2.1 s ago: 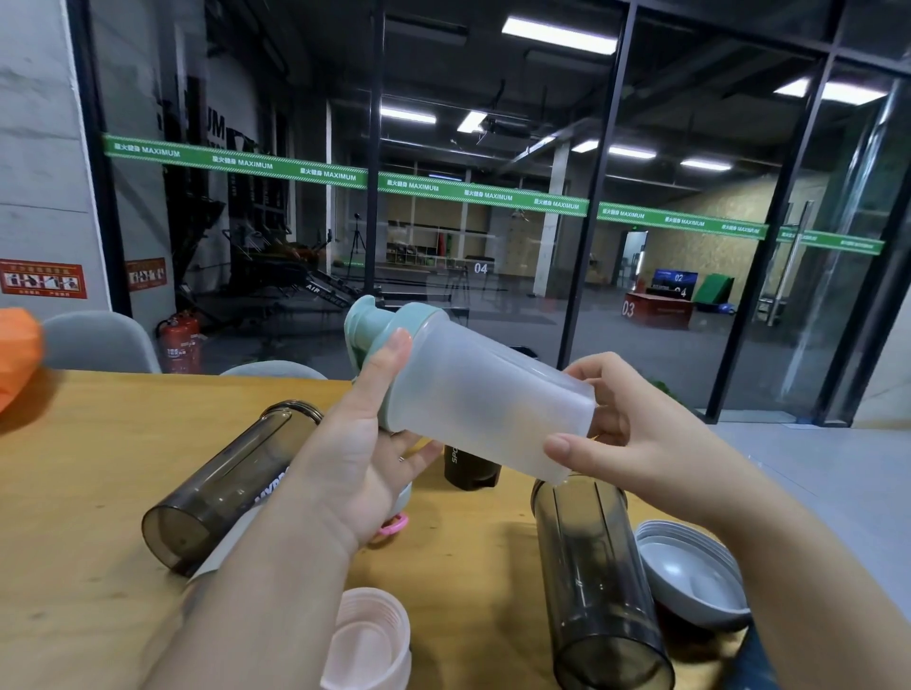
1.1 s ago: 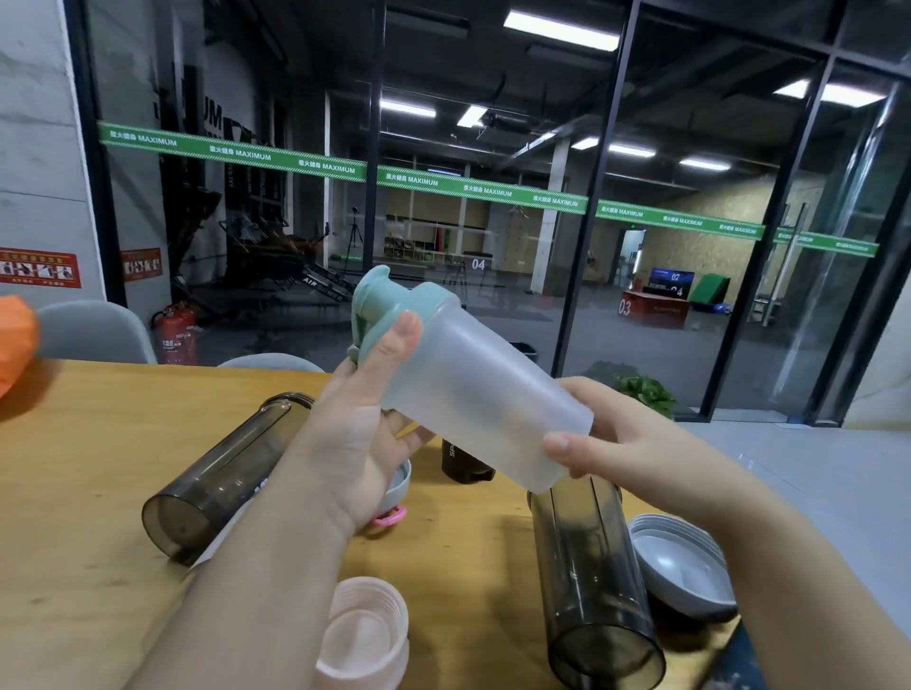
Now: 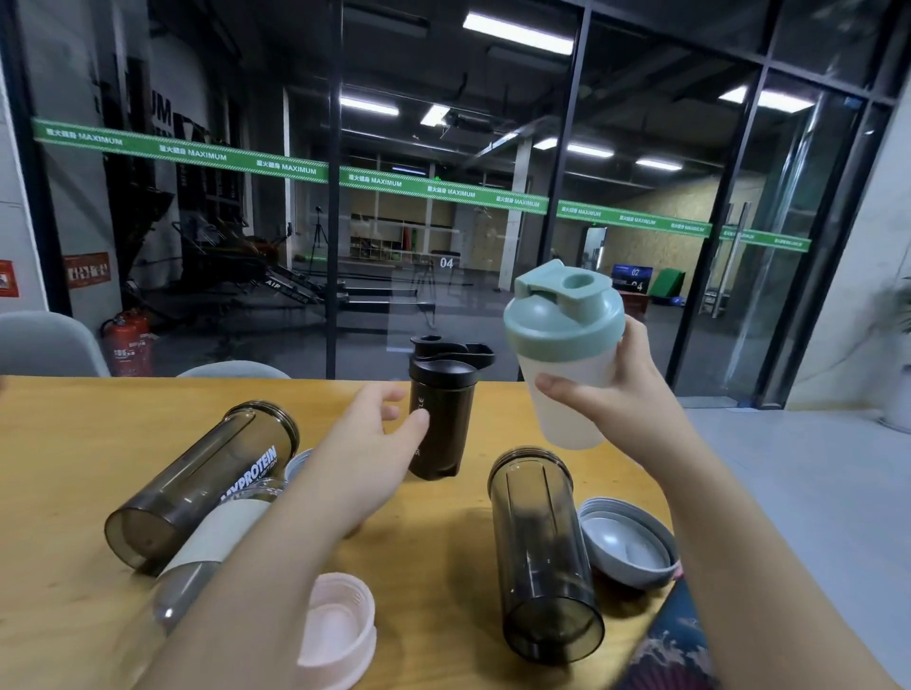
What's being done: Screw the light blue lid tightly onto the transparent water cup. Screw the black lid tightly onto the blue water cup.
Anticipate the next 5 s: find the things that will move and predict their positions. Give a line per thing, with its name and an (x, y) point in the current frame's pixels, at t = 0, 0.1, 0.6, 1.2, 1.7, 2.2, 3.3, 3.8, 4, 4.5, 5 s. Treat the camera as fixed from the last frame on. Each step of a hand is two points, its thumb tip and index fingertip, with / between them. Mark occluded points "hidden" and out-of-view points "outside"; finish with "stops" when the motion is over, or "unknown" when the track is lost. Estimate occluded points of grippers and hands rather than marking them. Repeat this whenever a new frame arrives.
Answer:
frosted shaker cup with light blue lid: (565, 356) (569, 352) (551, 377) (535, 406) (534, 410) stops
blue floral thermos: (672, 649) (672, 649) (672, 649) (672, 649) (672, 649) (672, 649) (672, 649) (672, 649) (672, 649) outside outside
left hand: (420, 400)/(404, 378) (411, 410)/(401, 392) (382, 439)/(367, 411) (363, 430)/(354, 414) (371, 440)/(359, 423) (380, 453)/(368, 427) (296, 514)/(315, 496) (497, 633)/(509, 581) outside/(661, 671) outside outside
right hand: (538, 373)/(594, 305) (546, 368)/(597, 305) (526, 374)/(562, 359) (510, 413)/(537, 395) (510, 420)/(545, 401) (526, 409)/(562, 406) (503, 535)/(548, 458) (525, 557)/(556, 467) (563, 543)/(578, 475) (730, 626)/(707, 593) outside/(755, 621)

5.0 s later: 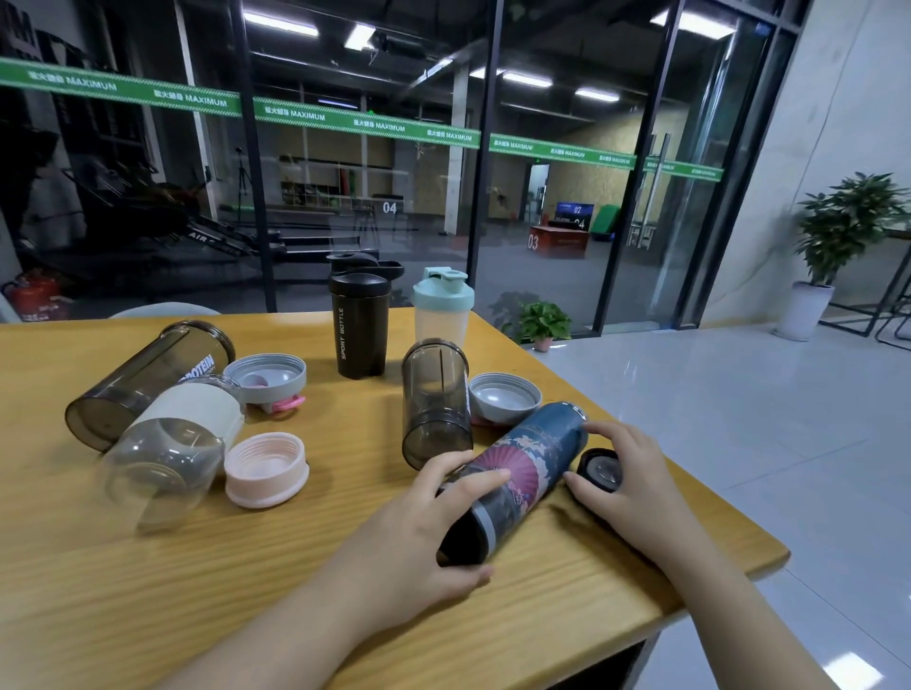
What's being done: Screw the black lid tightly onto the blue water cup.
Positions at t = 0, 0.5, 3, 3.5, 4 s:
blue floral thermos: (512, 477) (509, 470) (290, 388) (292, 394) (295, 400)
black and dark blue thermos lid: (602, 472) (609, 481) (380, 324) (356, 322) (365, 334)
left hand: (501, 574)/(510, 472) (477, 556)/(495, 464) (129, 362)/(168, 353) unknown
right hand: (565, 477)/(576, 427) (579, 497)/(625, 435) (441, 397)/(441, 318) (431, 406)/(430, 333) (444, 365)/(419, 344)

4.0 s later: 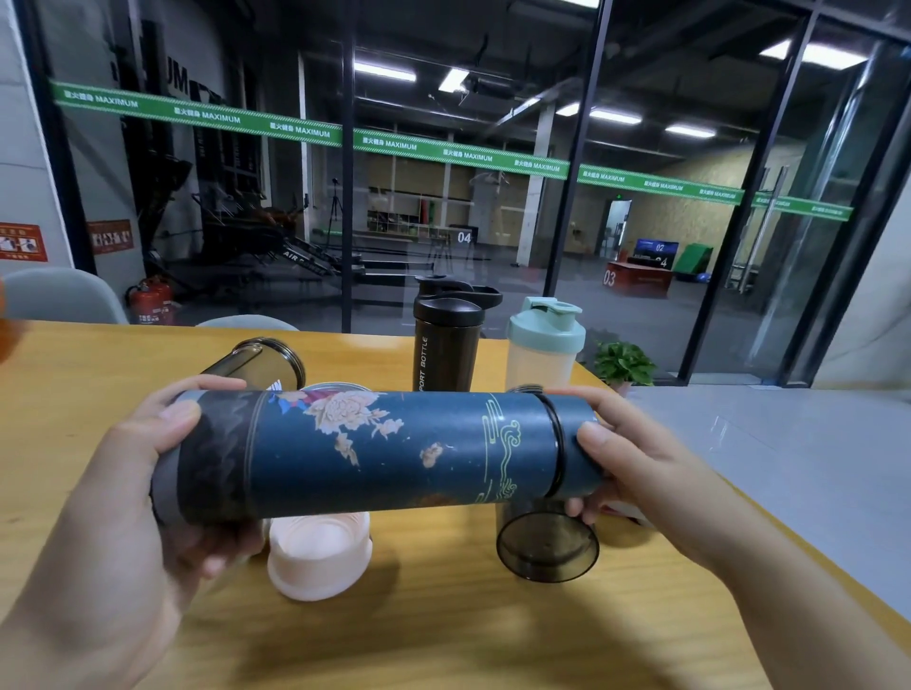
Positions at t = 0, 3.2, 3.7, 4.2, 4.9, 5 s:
blue floral thermos: (363, 452) (367, 450) (383, 457) (383, 454) (413, 457) (413, 452)
black and dark blue thermos lid: (574, 445) (580, 434) (598, 448) (594, 440) (610, 437) (608, 431)
left hand: (185, 401)/(235, 396) (192, 402)/(249, 410) (209, 406)/(271, 400) (209, 407)/(271, 405) (246, 458)/(286, 401) (254, 459)/(290, 400)
right hand: (583, 441)/(533, 400) (542, 537)/(550, 383) (587, 458)/(541, 417) (578, 472)/(558, 388) (587, 390)/(555, 404) (573, 380)/(554, 411)

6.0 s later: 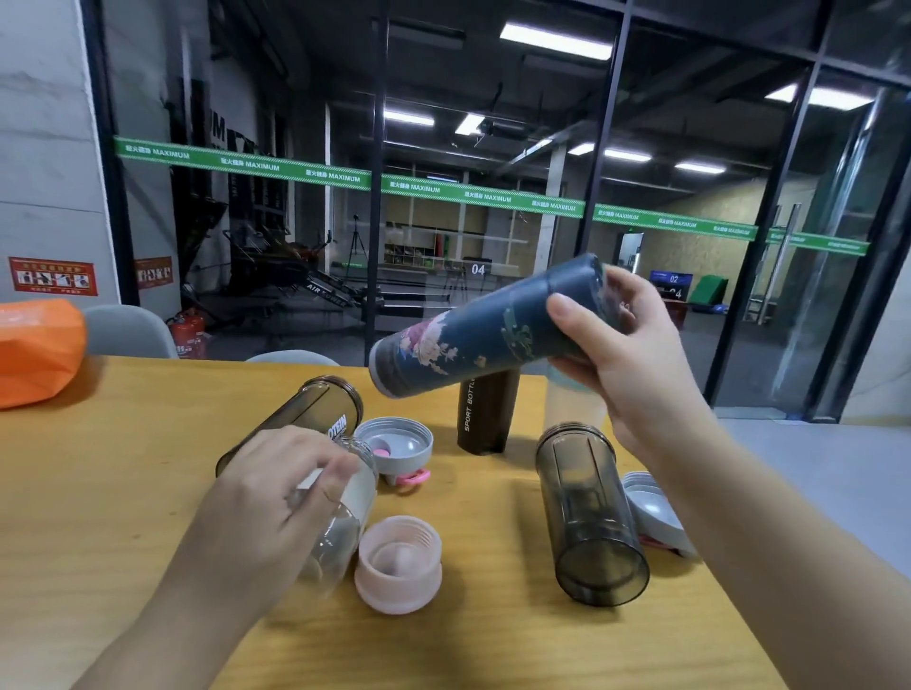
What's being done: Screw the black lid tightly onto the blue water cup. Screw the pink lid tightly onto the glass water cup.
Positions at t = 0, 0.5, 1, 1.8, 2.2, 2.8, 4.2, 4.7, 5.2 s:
blue floral thermos: (473, 339) (402, 323) (403, 355) (410, 365) stops
black and dark blue thermos lid: (585, 296) (422, 253) (408, 281) (413, 293) stops
glass bottle with pale sleeve: (336, 519) (336, 519) (336, 519) (336, 519) (336, 519) (336, 519) (359, 511) (384, 466) (407, 480)
pink screw lid: (399, 563) (399, 563) (399, 563) (399, 563) (399, 563) (399, 563) (510, 459) (588, 410) (547, 452)
left hand: (348, 453)/(363, 472) (323, 471)/(353, 465) (291, 468)/(337, 495) (292, 471)/(337, 497) (303, 476)/(340, 496) (317, 478)/(350, 488) (347, 566)/(323, 474) (342, 479)/(344, 432) (353, 464)/(379, 465)
right hand: (552, 307)/(589, 267) (387, 269)/(431, 227) (379, 289)/(422, 263) (384, 293)/(431, 290) (385, 291)/(440, 289) (368, 528)/(414, 465) (467, 498)/(524, 429) (543, 443)/(603, 368) (526, 498)/(548, 408)

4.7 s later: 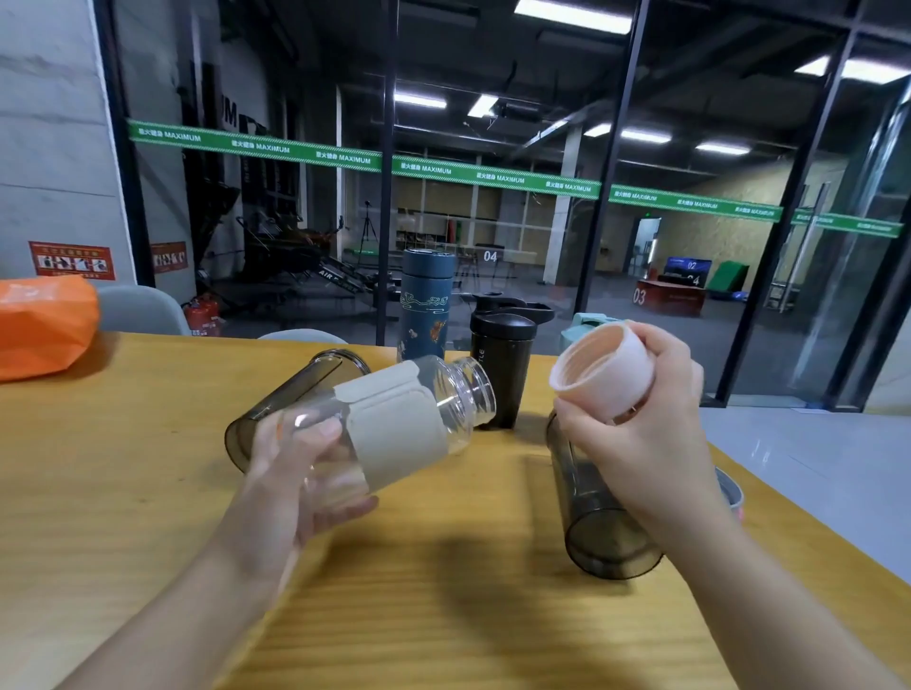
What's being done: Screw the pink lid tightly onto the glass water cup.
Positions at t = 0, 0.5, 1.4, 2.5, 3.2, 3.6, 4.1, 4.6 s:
glass bottle with pale sleeve: (387, 428) (412, 444) (413, 455) (411, 457) (422, 468) (408, 457) stops
pink screw lid: (602, 371) (558, 416) (537, 435) (528, 434) (544, 456) (525, 439) (529, 457) (525, 450)
left hand: (342, 437)/(348, 396) (355, 425)/(384, 430) (350, 428)/(390, 427) (344, 421)/(386, 433) (356, 430)/(396, 437) (338, 422)/(381, 429) stops
right hand: (553, 408)/(618, 328) (535, 463)/(559, 373) (541, 484)/(522, 384) (527, 494)/(526, 359) (555, 420)/(542, 464) (518, 519)/(522, 372) (535, 473)/(517, 431) (545, 451)/(526, 368)

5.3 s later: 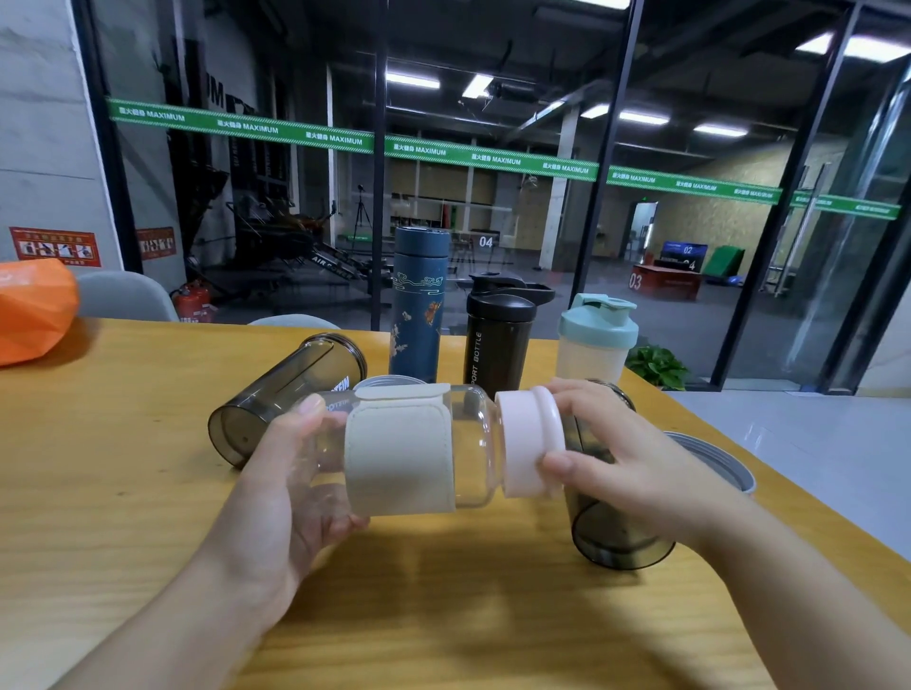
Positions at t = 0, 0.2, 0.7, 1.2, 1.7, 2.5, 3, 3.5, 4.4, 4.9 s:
glass bottle with pale sleeve: (399, 450) (403, 455) (387, 440) (398, 453) (393, 446) (408, 461) (389, 444) (393, 450) (394, 450) (415, 460)
pink screw lid: (531, 442) (533, 451) (511, 423) (527, 448) (519, 437) (536, 463) (513, 436) (518, 443) (519, 436) (546, 447)
left hand: (320, 407)/(375, 417) (333, 408)/(377, 417) (307, 395)/(363, 413) (320, 405)/(371, 412) (320, 399)/(367, 419) (330, 418)/(387, 415) (309, 404)/(366, 412) (317, 406)/(367, 418) (321, 402)/(393, 426) (349, 412)/(417, 428)
right hand: (547, 461)/(518, 414) (553, 416)/(537, 477) (525, 490)/(504, 373) (540, 455)/(507, 420) (535, 446)/(512, 355) (548, 435)/(554, 485) (504, 521)/(506, 360) (507, 506)/(499, 385) (493, 529)/(498, 363) (511, 508)/(525, 401)

